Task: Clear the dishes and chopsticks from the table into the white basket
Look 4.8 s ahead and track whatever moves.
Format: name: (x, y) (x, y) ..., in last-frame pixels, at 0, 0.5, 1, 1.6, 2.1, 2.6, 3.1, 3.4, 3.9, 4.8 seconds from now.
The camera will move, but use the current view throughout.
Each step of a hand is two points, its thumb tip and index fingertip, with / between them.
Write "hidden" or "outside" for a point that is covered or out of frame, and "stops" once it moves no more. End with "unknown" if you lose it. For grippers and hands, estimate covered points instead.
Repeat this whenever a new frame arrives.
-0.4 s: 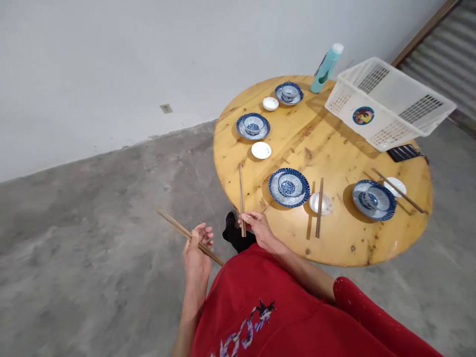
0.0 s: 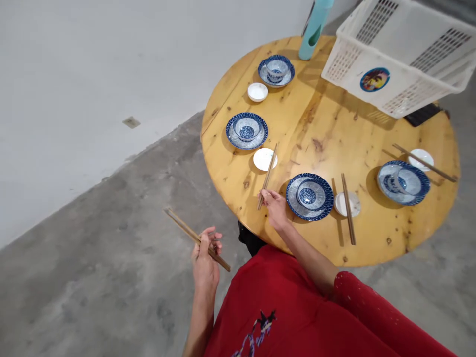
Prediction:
pair of wooden chopsticks: (268, 177) (262, 164) (257, 162) (255, 161) (256, 160) (256, 162) (260, 163) (258, 163) stops
pair of wooden chopsticks: (198, 240) (178, 212) (154, 166) (156, 155) (160, 154) (158, 153) (152, 155) (151, 154) (152, 155) (145, 138)
left hand: (208, 234)/(213, 230) (186, 207)/(192, 207) (163, 166)/(172, 169) (165, 155)/(174, 159) (168, 154)/(176, 159) (166, 153)/(175, 159) (160, 154)/(169, 159) (159, 154)/(168, 158) (159, 152)/(168, 157) (144, 134)/(160, 141)
right hand: (264, 191)/(261, 194) (253, 173)/(252, 177) (246, 169)/(246, 173) (246, 169)/(244, 172) (246, 169)/(244, 172) (251, 168)/(249, 175) (262, 153)/(268, 161) (263, 155)/(266, 159) (262, 152)/(266, 159) (147, 159)/(152, 169)

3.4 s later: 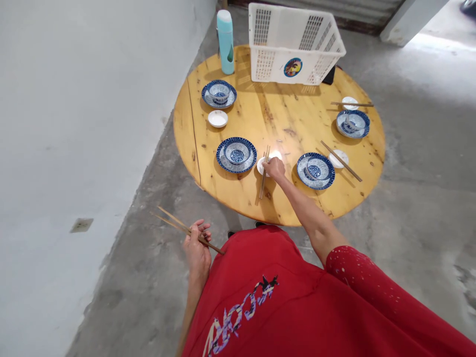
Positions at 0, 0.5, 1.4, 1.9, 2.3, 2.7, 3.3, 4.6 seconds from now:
pair of wooden chopsticks: (189, 230) (190, 230) (178, 219) (167, 209) (147, 171) (160, 139) (202, 120) (209, 114)
left hand: (198, 224)/(202, 222) (196, 223)/(201, 221) (176, 217)/(191, 213) (157, 205)/(171, 203) (143, 163)/(154, 167) (155, 131)/(165, 136) (181, 114)/(184, 119) (189, 118)/(188, 125)
right hand: (265, 164)/(268, 165) (264, 162)/(269, 166) (190, 238)/(199, 242) (174, 226)/(181, 232) (149, 186)/(152, 191) (151, 151)/(156, 158) (184, 115)/(183, 124) (193, 112)/(192, 118)

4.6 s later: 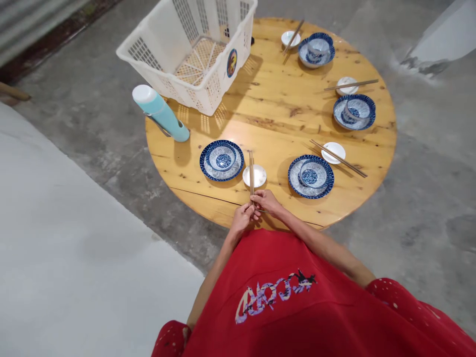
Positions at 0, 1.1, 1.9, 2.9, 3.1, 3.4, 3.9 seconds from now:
left hand: (256, 205)/(258, 210) (252, 200)/(257, 206) (242, 199)/(246, 205) (270, 221)/(270, 220) (291, 221)/(290, 222) (312, 224)/(312, 227) (306, 238)/(306, 244)
right hand: (250, 197)/(254, 201) (251, 194)/(254, 200) (267, 200)/(267, 207) (307, 221)/(304, 225) (312, 227)/(309, 231) (325, 230)/(320, 233) (315, 250)/(309, 252)

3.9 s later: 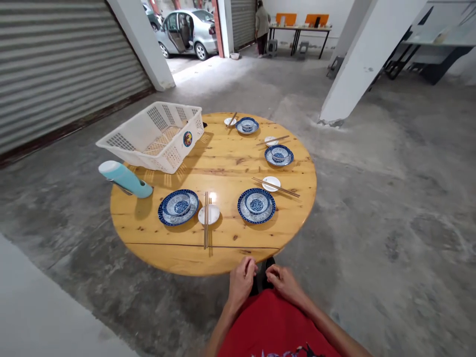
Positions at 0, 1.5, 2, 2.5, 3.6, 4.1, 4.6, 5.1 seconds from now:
left hand: (253, 261)/(257, 268) (397, 201)/(393, 211) unknown
right hand: (269, 275)/(267, 279) (378, 208)/(371, 216) (353, 165)/(351, 173) (341, 152)/(342, 159) (348, 133)/(349, 138) (330, 126)/(329, 129) (321, 125)/(324, 127) (315, 117)/(317, 119)

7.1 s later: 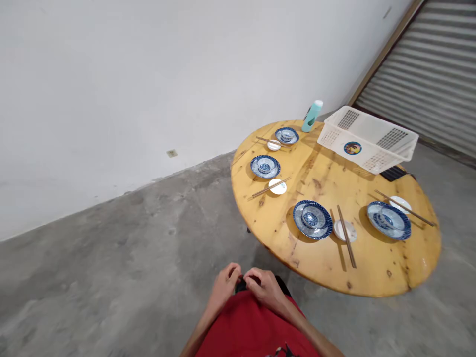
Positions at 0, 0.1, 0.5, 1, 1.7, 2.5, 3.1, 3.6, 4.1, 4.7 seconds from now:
pair of wooden chopsticks: (271, 187) (271, 187) (271, 187) (271, 187) (271, 187) (271, 187) (272, 186) (275, 179) (274, 174) (263, 172)
pair of wooden chopsticks: (273, 142) (273, 142) (273, 142) (273, 142) (273, 142) (275, 141) (269, 151) (272, 171) (273, 166) (263, 168)
left hand: (239, 269)/(242, 276) (231, 268)/(234, 274) (217, 239)/(219, 245) (223, 189)/(225, 195) (248, 139)/(248, 144) (262, 141)/(265, 141) (258, 154)/(257, 158) (264, 171)/(263, 180) (263, 168)/(260, 177) (259, 168)/(258, 174)
right hand: (248, 280)/(244, 287) (240, 278)/(235, 284) (221, 242)/(217, 248) (229, 189)/(225, 192) (244, 173)/(240, 177) (244, 166)/(242, 166) (258, 188)/(259, 192) (256, 176)/(253, 180) (254, 172)/(253, 175) (244, 171)/(242, 173)

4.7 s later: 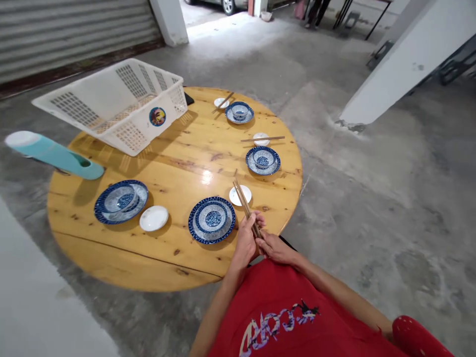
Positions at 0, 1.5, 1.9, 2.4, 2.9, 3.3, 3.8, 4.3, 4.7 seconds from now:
pair of wooden chopsticks: (263, 139) (269, 134) (269, 157) (285, 147) (329, 120) (322, 112) (287, 96) (264, 106) (255, 96)
pair of wooden chopsticks: (249, 210) (265, 163) (268, 162) (282, 151) (325, 125) (319, 116) (285, 101) (264, 110) (256, 97)
pair of wooden chopsticks: (246, 211) (266, 161) (268, 162) (284, 150) (327, 124) (323, 113) (286, 100) (265, 108) (257, 90)
left hand: (256, 214)/(259, 214) (273, 155)/(277, 160) (281, 151)/(283, 157) (299, 145)/(302, 153) (341, 114)/(342, 123) (333, 102)/(333, 109) (292, 85)/(297, 93) (269, 91)/(273, 96) (253, 84)/(258, 92)
right hand: (257, 238)/(258, 242) (284, 147)/(286, 153) (289, 172)/(287, 177) (302, 170)/(300, 172) (342, 136)/(334, 140) (341, 119)/(340, 126) (304, 103)/(303, 108) (283, 110)/(283, 113) (260, 87)/(256, 91)

